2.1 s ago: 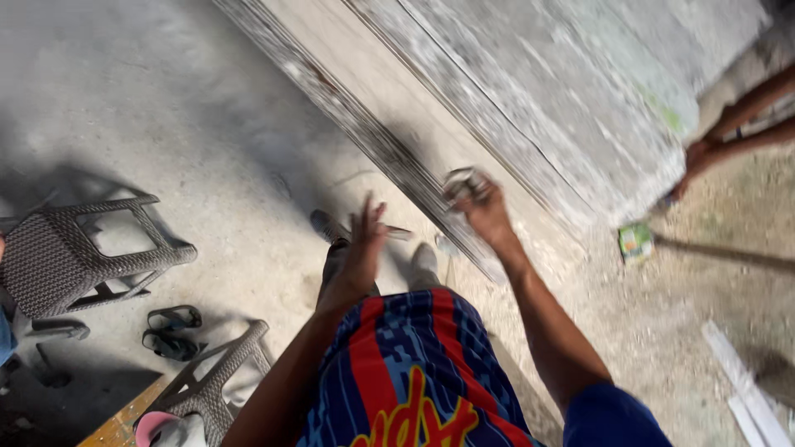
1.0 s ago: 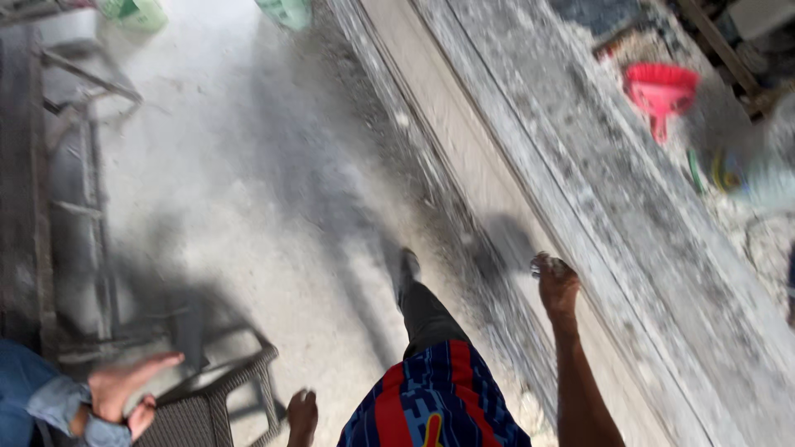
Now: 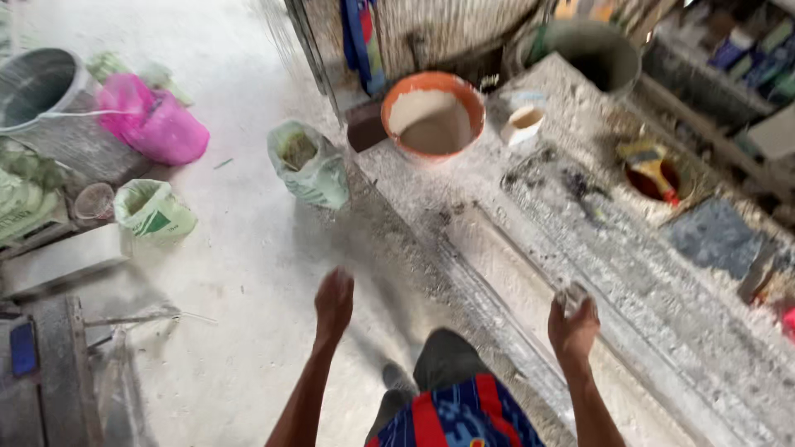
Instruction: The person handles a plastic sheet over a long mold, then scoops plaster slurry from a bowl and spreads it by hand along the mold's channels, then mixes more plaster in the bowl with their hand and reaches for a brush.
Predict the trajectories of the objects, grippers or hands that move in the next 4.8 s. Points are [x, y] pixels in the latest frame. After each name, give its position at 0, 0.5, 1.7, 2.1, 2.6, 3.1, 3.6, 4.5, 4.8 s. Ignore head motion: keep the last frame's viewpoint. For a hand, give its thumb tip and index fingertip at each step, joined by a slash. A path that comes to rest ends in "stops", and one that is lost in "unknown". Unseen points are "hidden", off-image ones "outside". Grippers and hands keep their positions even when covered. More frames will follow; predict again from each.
small loop of pale string: hidden hidden hidden hidden outside outside outside [388, 21] [399, 210]
left hand: [350, 275]/[342, 265] [379, 69]/[377, 62] outside outside outside outside outside [388, 19]/[384, 21] [389, 207]/[399, 209]
right hand: [556, 296]/[567, 290] [508, 234]/[518, 231] [502, 272]/[510, 276] [486, 294]/[494, 297] [469, 293]/[478, 298] [458, 280]/[467, 289] [458, 272]/[468, 282] [437, 267]/[446, 270] [401, 238]/[419, 236]

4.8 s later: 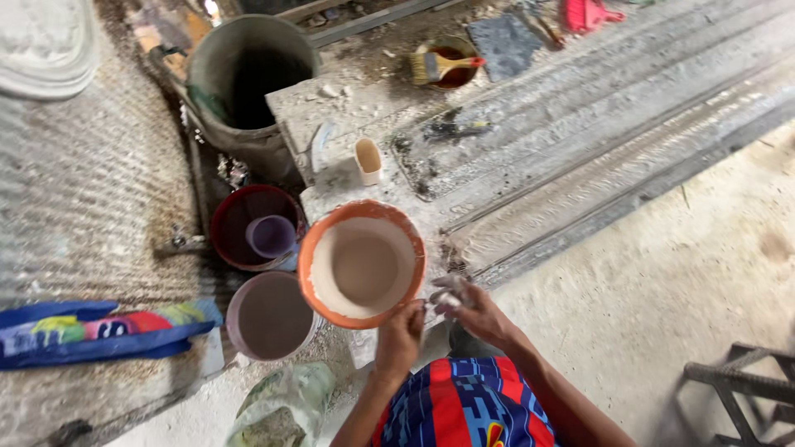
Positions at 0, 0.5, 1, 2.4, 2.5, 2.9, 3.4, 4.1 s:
small loop of pale string: [421, 302] [462, 308] [438, 255] [429, 256] [427, 258] [416, 264] [442, 250] [440, 250]
left hand: [417, 312]/[419, 300] [474, 304]/[462, 298] [440, 254]/[434, 246] [431, 250]/[430, 251] [429, 251]/[426, 251] [416, 261]/[400, 252] [434, 250]/[431, 247] [452, 242]/[433, 251]
right hand: [448, 305]/[442, 284] [486, 312]/[486, 311] [441, 256]/[426, 232] [443, 256]/[432, 242] [440, 257]/[430, 243] [413, 257]/[407, 236] [469, 240]/[476, 223] [463, 265]/[458, 236]

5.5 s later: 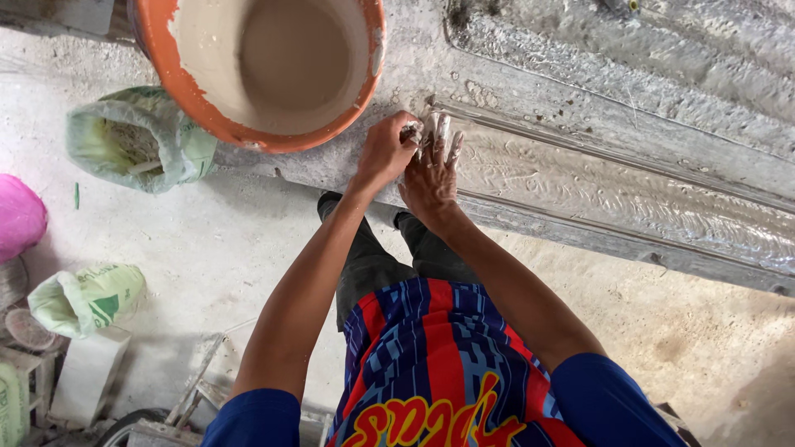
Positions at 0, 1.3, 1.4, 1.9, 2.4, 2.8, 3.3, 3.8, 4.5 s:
orange plastic bucket: [258, 58] [258, 58] [258, 58] [258, 58] [258, 58] [258, 58] [271, 30] [299, 30] [324, 53]
small loop of pale string: [411, 132] [420, 152] [420, 152] [415, 156] [443, 146] [427, 198] stops
left hand: [417, 136]/[422, 117] [427, 166]/[414, 132] [428, 166]/[413, 132] [413, 158]/[399, 125] [505, 195]/[476, 127] [384, 191]/[365, 154] [188, 39]/[159, 21] outside [263, 3]/[288, 16]
right hand: [398, 180]/[407, 130] [432, 189]/[447, 160] [436, 184]/[460, 146] [484, 199]/[513, 157] [492, 170]/[481, 170] [531, 145]/[528, 151] [369, 100]/[353, 84] [263, 114]/[281, 113] [256, 4]/[273, 13]

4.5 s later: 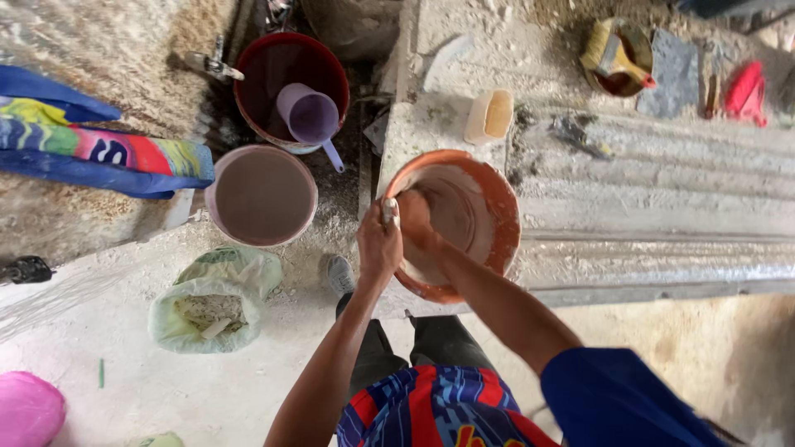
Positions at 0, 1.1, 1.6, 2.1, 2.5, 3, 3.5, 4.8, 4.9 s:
orange plastic bucket: [448, 226] [420, 253] [403, 249] [402, 247] [418, 254] [449, 243] [454, 234] [461, 238] [462, 237]
left hand: [391, 199]/[397, 199] [364, 223]/[359, 230] [358, 218]/[352, 224] [365, 221]/[359, 222] [369, 231]/[364, 228] [389, 208]/[387, 212] [399, 190]/[393, 182] [408, 177]/[420, 177] [406, 174]/[421, 174]
right hand: [376, 197]/[376, 195] [409, 225]/[411, 226] [425, 232]/[425, 232] [427, 247]/[428, 247] [396, 271]/[400, 268] [389, 260]/[391, 257] [371, 248]/[372, 246] [445, 221]/[445, 221] [440, 187]/[436, 188]

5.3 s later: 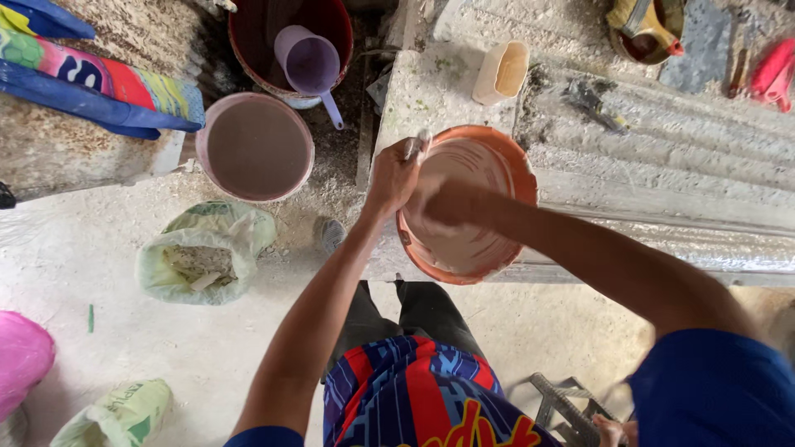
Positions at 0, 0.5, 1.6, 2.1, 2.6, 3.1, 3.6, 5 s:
orange plastic bucket: [466, 205] [471, 202] [469, 197] [458, 190] [473, 195] [553, 210] [664, 220] outside
left hand: [434, 124]/[440, 146] [431, 133]/[425, 129] [435, 216]/[434, 212] [438, 217]/[439, 220] [463, 225]/[465, 229] [547, 238]/[556, 244] [674, 249]/[685, 256] outside
right hand: [418, 209]/[423, 205] [431, 188]/[426, 195] [495, 176]/[498, 176] [482, 168]/[485, 168] [493, 177]/[495, 181] [564, 185]/[563, 186] [664, 196]/[662, 198] outside

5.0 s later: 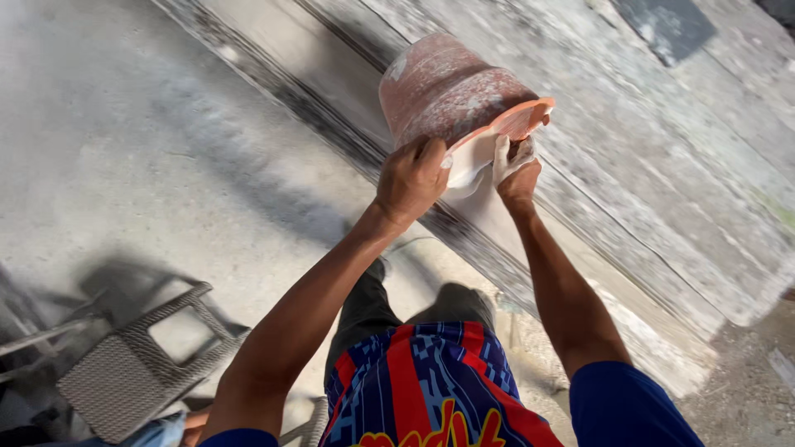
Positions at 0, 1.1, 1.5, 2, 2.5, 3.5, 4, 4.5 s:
orange plastic bucket: [462, 109] [724, 326] [693, 306] [709, 317] [744, 281] [400, 210] [270, 205] [259, 103]
left hand: [444, 159]/[436, 155] [710, 397]/[700, 404] [647, 335]/[639, 343] [608, 325]/[611, 324] [672, 312]/[670, 334] [345, 272]/[348, 289] [223, 267]/[221, 285] [201, 147]/[202, 172]
right hand: [497, 127]/[504, 126] [750, 365]/[752, 340] [748, 319]/[744, 307] [631, 285]/[622, 271] [592, 240]/[583, 232] [606, 243]/[604, 235] [426, 104]/[426, 97] [507, 144]/[501, 158]

